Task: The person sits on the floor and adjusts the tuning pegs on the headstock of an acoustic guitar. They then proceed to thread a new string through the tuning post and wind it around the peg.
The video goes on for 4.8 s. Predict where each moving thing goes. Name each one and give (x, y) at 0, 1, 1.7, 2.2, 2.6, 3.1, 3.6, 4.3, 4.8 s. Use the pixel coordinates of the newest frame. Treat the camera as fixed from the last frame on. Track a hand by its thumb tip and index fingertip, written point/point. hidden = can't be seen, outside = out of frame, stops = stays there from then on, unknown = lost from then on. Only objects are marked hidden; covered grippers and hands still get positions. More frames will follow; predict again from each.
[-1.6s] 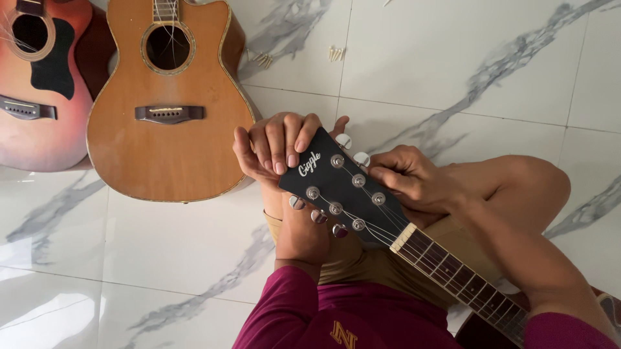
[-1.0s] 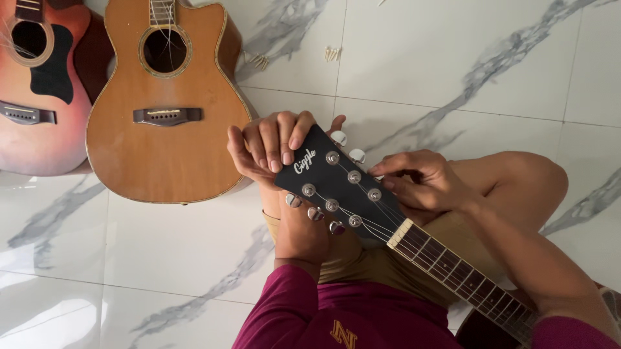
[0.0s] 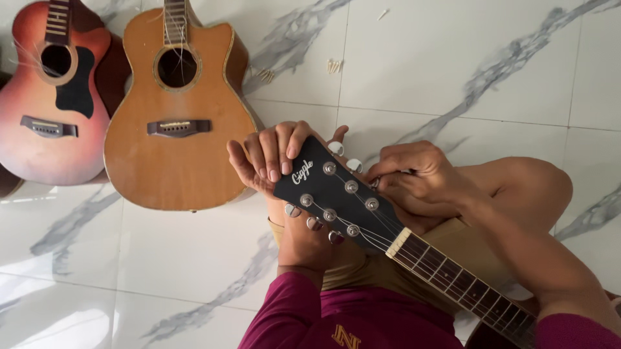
left hand: (231, 148)/(263, 181) (220, 143)/(257, 183) (220, 149)/(257, 185) (219, 153)/(256, 186) (222, 152)/(255, 183) (224, 150)/(256, 183) (219, 149)/(254, 184) stops
right hand: (374, 184)/(366, 184) (382, 183)/(368, 176) (374, 190)/(362, 182) (367, 180)/(371, 198) (371, 180)/(367, 188) (376, 183)/(360, 178) (367, 183)/(354, 183) (365, 176)/(374, 196) (379, 183)/(363, 173)

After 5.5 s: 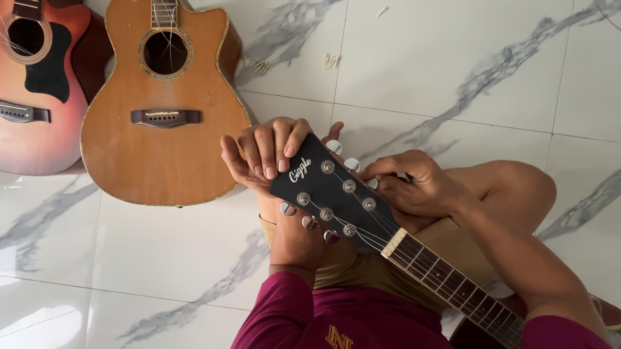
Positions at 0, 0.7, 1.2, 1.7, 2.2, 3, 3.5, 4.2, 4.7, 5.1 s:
right hand: (374, 179)/(358, 178) (368, 176)/(372, 192) (385, 187)/(370, 176) (373, 178)/(358, 174) (370, 178)/(365, 187) (380, 190)/(368, 175) (379, 178)/(362, 174) (365, 181)/(369, 193) (366, 177)/(365, 186) (381, 183)/(365, 174)

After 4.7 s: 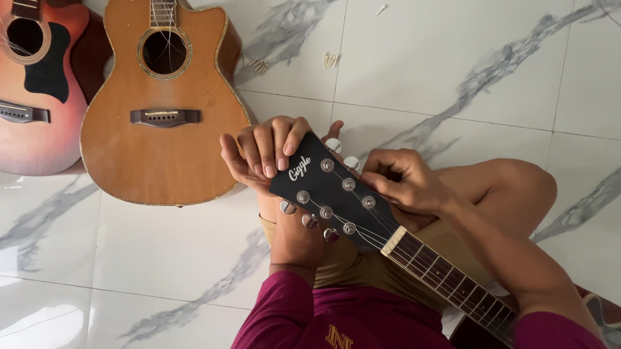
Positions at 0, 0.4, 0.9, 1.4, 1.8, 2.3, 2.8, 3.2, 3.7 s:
right hand: (367, 175)/(365, 185) (381, 182)/(365, 172) (374, 181)/(362, 176) (367, 176)/(367, 189) (370, 174)/(368, 187) (381, 179)/(365, 170) (375, 180)/(361, 179) (367, 176)/(367, 191) (371, 174)/(366, 183)

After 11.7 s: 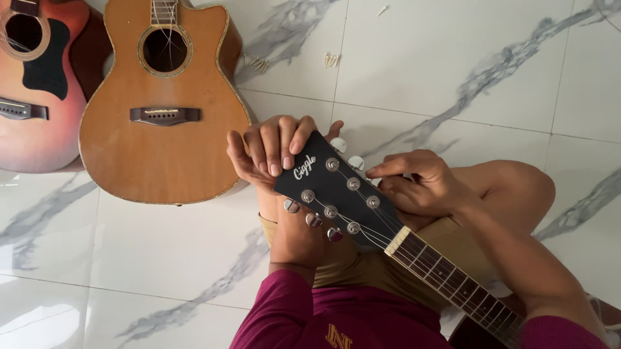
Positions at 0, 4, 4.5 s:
right hand: (383, 180)/(369, 175) (385, 171)/(370, 172) (374, 170)/(372, 184)

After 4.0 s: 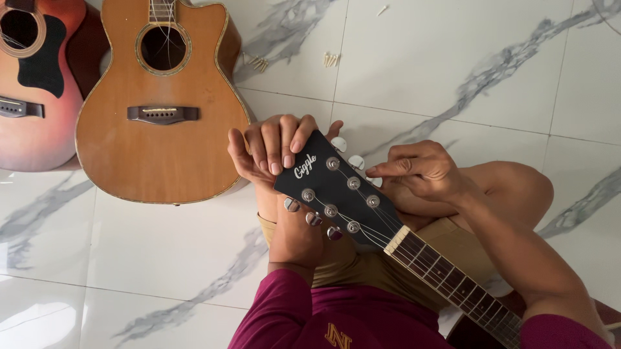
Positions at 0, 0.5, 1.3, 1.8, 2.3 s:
acoustic guitar with black Giggle headstock: (373, 220) (372, 220) (375, 209) (358, 207) (363, 202)
right hand: (385, 171)/(371, 172) (375, 170)/(372, 184) (398, 167)/(393, 153) (370, 232)/(386, 227) (380, 218)/(386, 217)

